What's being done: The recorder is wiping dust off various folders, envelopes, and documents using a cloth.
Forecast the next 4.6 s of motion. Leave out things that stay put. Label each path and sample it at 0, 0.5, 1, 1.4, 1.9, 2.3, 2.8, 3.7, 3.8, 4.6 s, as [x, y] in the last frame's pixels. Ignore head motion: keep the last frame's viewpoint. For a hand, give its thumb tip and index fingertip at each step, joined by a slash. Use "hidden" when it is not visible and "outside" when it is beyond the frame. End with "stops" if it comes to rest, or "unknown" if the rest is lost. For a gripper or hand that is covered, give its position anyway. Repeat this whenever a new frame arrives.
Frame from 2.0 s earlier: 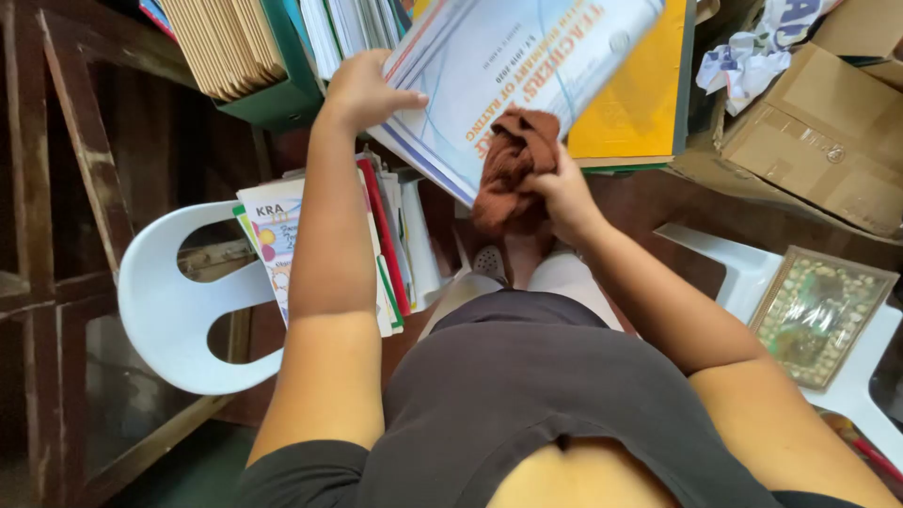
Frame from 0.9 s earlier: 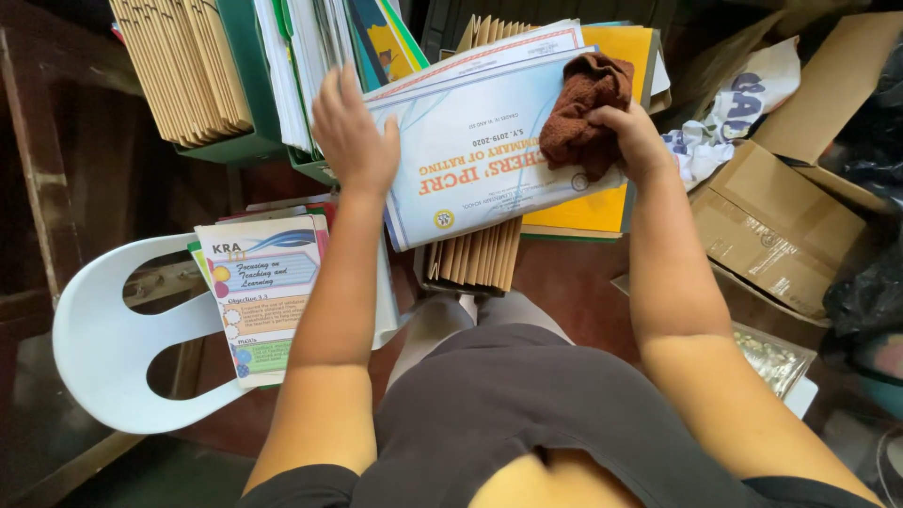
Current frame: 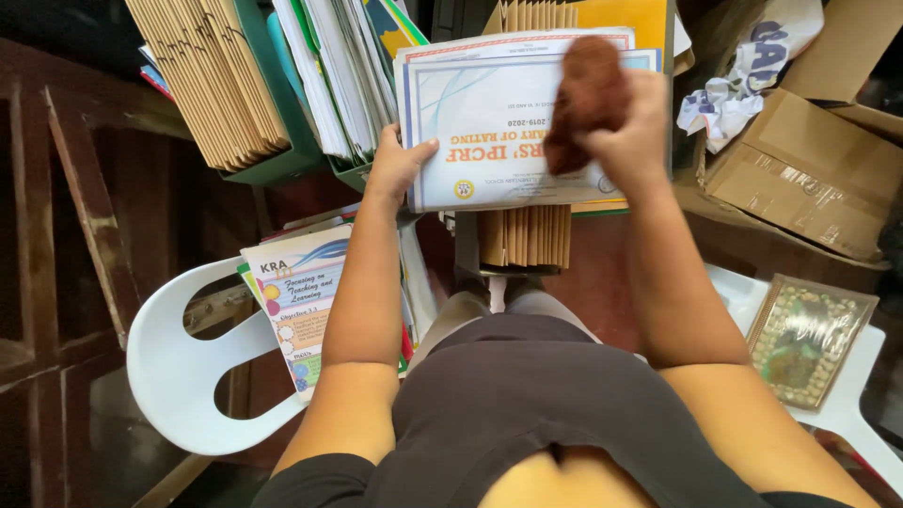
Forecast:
brown cloth: [587, 102] [652, 78] [488, 82] [531, 50] [610, 61] [469, 181] [606, 138] [430, 122] [462, 93] [457, 196]
left hand: [431, 145]/[402, 127] [416, 141]/[385, 112] [417, 147]/[390, 121] [408, 129]/[407, 124] [411, 137]/[395, 127] [419, 124]/[405, 130] [398, 125]/[398, 132] [398, 128]/[419, 131] [430, 153]/[417, 141] [434, 157]/[407, 143]
right hand: [583, 127]/[609, 81] [654, 103]/[656, 78] [489, 132]/[476, 75] [541, 97]/[536, 39] [620, 104]/[621, 56] [483, 223]/[462, 177] [608, 181]/[614, 126] [449, 155]/[429, 113] [491, 130]/[461, 89] [476, 242]/[446, 213]

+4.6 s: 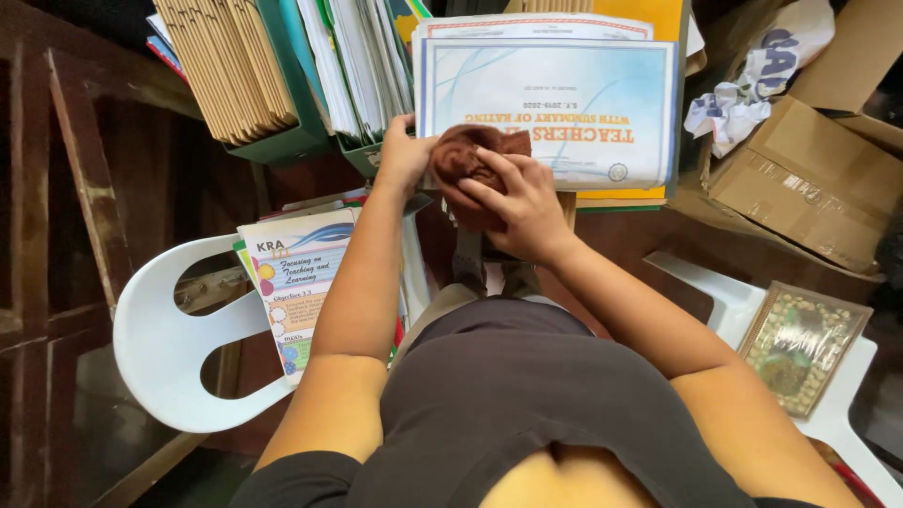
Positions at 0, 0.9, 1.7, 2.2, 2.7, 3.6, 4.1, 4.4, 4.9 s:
purple Teachers' IPCRF folder: [545, 107] [523, 102] [528, 105] [532, 106] [526, 100] [529, 103] [516, 102] [523, 103] [511, 101]
brown cloth: [473, 169] [593, 80] [683, 19] [524, 30] [634, 18] [542, 9] [621, 110] [580, 104] [599, 154]
left hand: [448, 134]/[422, 119] [424, 133]/[403, 115] [423, 135]/[406, 115] [424, 137]/[409, 119] [410, 144]/[407, 134] [421, 159]/[402, 146] [414, 151]/[391, 139] [416, 148]/[410, 142] [410, 141]/[404, 143]
right hand: [487, 218]/[461, 184] [587, 118]/[599, 74] [686, 38]/[692, 22] [555, 62]/[529, 26] [629, 49]/[648, 7] [566, 56]/outside [627, 154]/[630, 103] [582, 139]/[586, 95] [606, 172]/[609, 148]

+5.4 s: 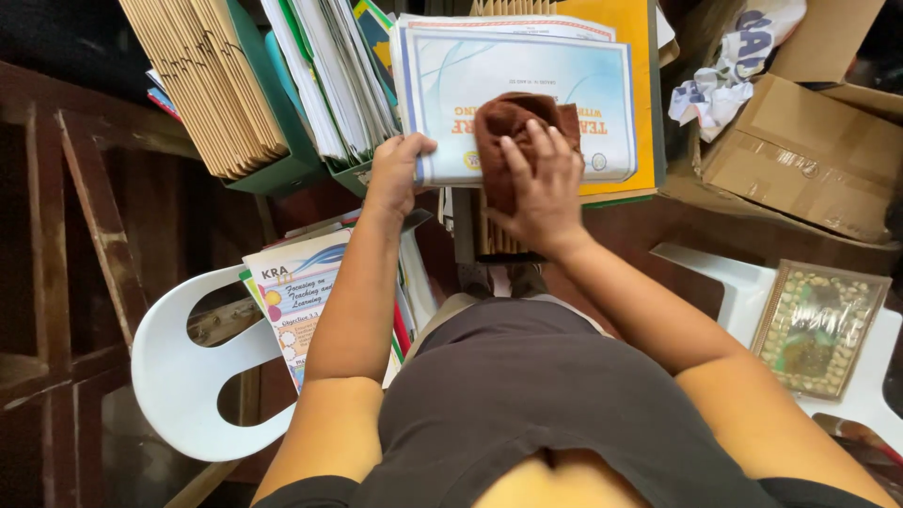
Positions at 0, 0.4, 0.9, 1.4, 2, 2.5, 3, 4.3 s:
purple Teachers' IPCRF folder: [515, 102] [527, 52] [606, 97] [514, 112] [507, 122] [506, 115] [508, 112] [510, 128]
brown cloth: [519, 141] [557, 63] outside [628, 36] [537, 102] outside outside [528, 194]
left hand: [423, 143]/[426, 142] [462, 82]/[475, 51] [499, 116]/[484, 56] [434, 150]/[441, 135] [449, 149]/[427, 136] [448, 160]/[426, 121] [450, 159]/[429, 120] [439, 157]/[425, 135]
right hand: [485, 205]/[506, 137] [541, 96]/[553, 64] [727, 28]/outside [593, 59]/[585, 52] [525, 132]/[539, 82] [500, 38]/[499, 0] [494, 13]/outside [538, 270]/[505, 233]

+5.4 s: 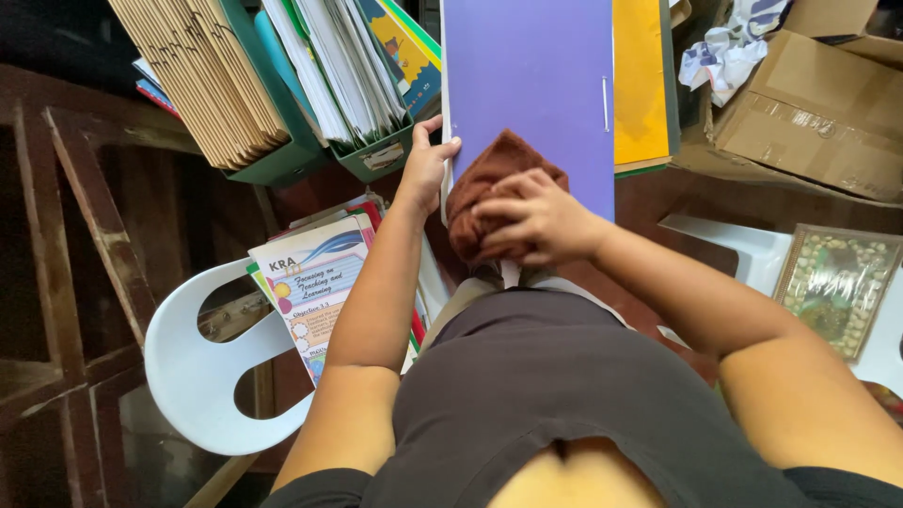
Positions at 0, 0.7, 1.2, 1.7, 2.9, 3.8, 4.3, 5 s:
purple Teachers' IPCRF folder: [528, 106] [532, 91] [528, 90] [532, 99] [526, 51] [530, 87] [501, 95] [524, 97]
brown cloth: [497, 195] [526, 65] [610, 95] [533, 43] hidden [728, 56] [607, 90] [612, 100]
left hand: [455, 139]/[439, 118] [470, 136]/[444, 104] [472, 136]/[440, 102] [475, 142]/[455, 129] [569, 98]/[570, 85] [559, 159]/[562, 159] [512, 162]/[512, 163] [530, 177]/[521, 133]
right hand: [508, 252]/[484, 244] [516, 122]/[493, 83] [585, 138]/[600, 84] [506, 96]/[488, 61] [667, 31]/[583, 12] [691, 80]/[744, 34] [593, 136]/[600, 81] [599, 141]/[614, 88]

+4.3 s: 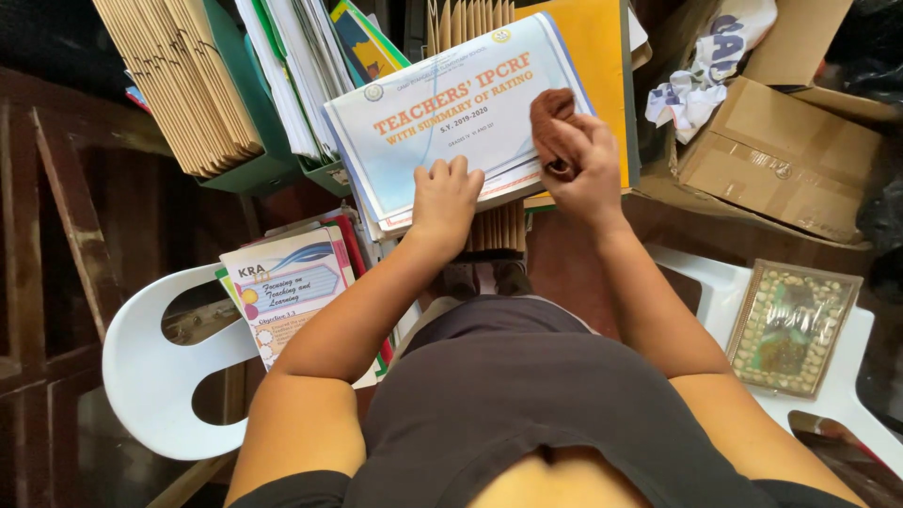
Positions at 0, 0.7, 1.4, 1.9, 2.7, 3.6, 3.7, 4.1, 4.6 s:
purple Teachers' IPCRF folder: [459, 124] [481, 128] [489, 126] [472, 145] [485, 122] [481, 121] stops
brown cloth: [555, 130] [561, 139] [572, 174] [571, 100] [511, 67] [465, 156] [460, 163] [661, 160] [488, 114]
left hand: [468, 187]/[467, 188] [484, 203]/[477, 161] [493, 187]/[503, 177] [486, 196]/[487, 121] [468, 193]/[410, 162] [422, 199]/[399, 196] [427, 199]/[404, 198] [419, 194]/[402, 191] [420, 194]/[401, 191]
right hand: [541, 170]/[549, 121] [548, 175]/[562, 128] [605, 160]/[599, 139] [611, 115]/[588, 69] [523, 105]/[515, 53] [447, 229]/[432, 205] [446, 229]/[433, 216] [660, 176]/[667, 157] [483, 176]/[476, 137]

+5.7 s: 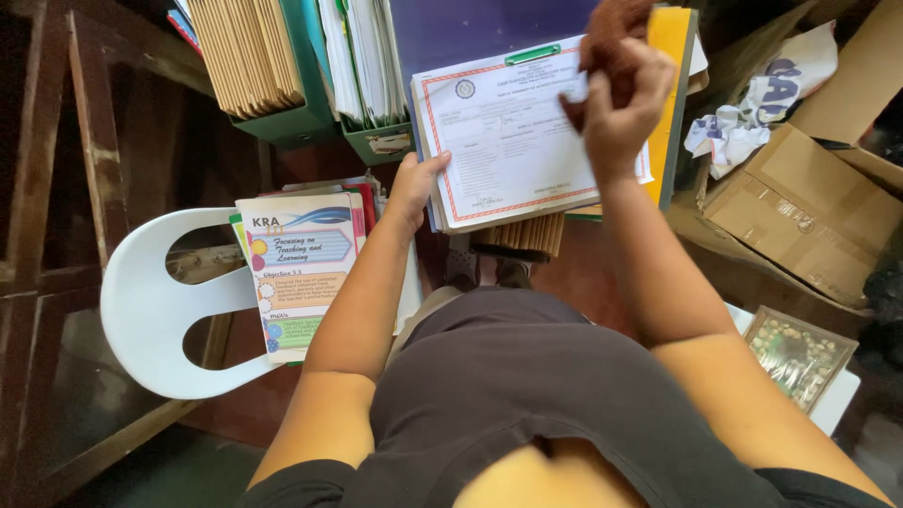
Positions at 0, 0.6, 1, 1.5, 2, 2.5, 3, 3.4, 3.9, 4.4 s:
purple Teachers' IPCRF folder: [525, 106] [527, 99] [524, 97] [525, 95] [536, 70] [524, 25] [523, 11] [523, 14] [520, 21] [521, 12]
brown cloth: [611, 49] [629, 106] [481, 134] [628, 89] [611, 44] outside outside outside outside outside
left hand: [458, 153]/[443, 160] [445, 142]/[441, 152] [445, 138]/[431, 146] [444, 144]/[430, 150] [445, 102]/[417, 94] [449, 54]/[398, 10] [445, 40]/outside [457, 46]/outside [444, 52]/[383, 4] [442, 46]/[392, 5]
right hand: [595, 78]/[614, 43] [614, 146]/[618, 125] [473, 199]/[470, 157] [620, 115]/[628, 94] [604, 86]/[607, 62] outside outside outside outside outside

